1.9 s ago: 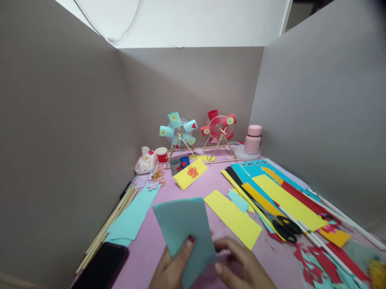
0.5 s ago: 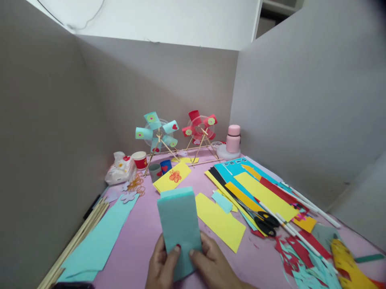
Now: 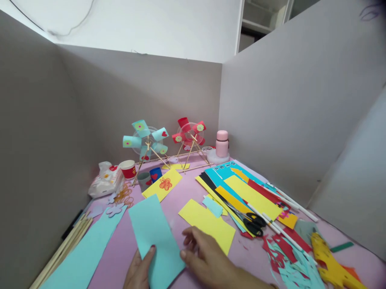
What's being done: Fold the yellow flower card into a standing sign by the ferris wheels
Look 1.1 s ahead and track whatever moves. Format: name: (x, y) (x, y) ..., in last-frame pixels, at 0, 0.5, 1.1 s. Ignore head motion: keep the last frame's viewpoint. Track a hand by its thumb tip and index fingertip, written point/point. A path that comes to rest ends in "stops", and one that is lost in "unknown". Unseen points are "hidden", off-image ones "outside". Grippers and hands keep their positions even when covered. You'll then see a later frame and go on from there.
plain yellow paper rectangle: (208, 224) (202, 225) (171, 226)
right hand: (185, 254)/(184, 237) (226, 251)/(219, 248) (183, 243)/(179, 253)

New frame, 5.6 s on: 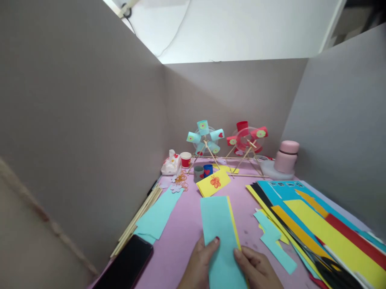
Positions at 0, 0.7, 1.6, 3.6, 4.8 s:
light blue paper rectangles stack: (220, 241) (221, 234) (181, 239) (180, 217) (180, 217)
plain yellow paper rectangle: (233, 225) (238, 228) (218, 243) (224, 236) (233, 260)
yellow flower cards stack: (213, 183) (213, 183) (213, 183) (219, 179) (245, 209)
left hand: (222, 237)/(225, 230) (220, 236)/(220, 230) (182, 226)/(185, 212) (205, 181)/(202, 181) (225, 198)/(225, 203)

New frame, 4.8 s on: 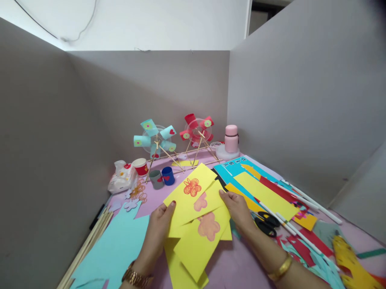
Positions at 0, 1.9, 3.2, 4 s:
yellow flower cards stack: (198, 207) (197, 222) (197, 229) (163, 188)
left hand: (179, 203)/(181, 207) (179, 219)/(176, 217) (180, 241)/(170, 215) (157, 233)/(153, 225)
right hand: (220, 190)/(221, 204) (215, 196)/(209, 203) (227, 231)/(211, 219) (178, 180)/(178, 178)

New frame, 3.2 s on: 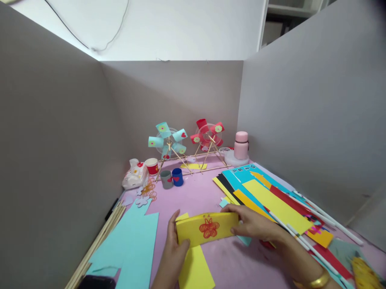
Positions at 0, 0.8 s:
yellow flower cards stack: (207, 228) (176, 187)
left hand: (189, 239)/(180, 213) (168, 229)/(164, 221)
right hand: (236, 235)/(220, 222) (188, 181)/(188, 179)

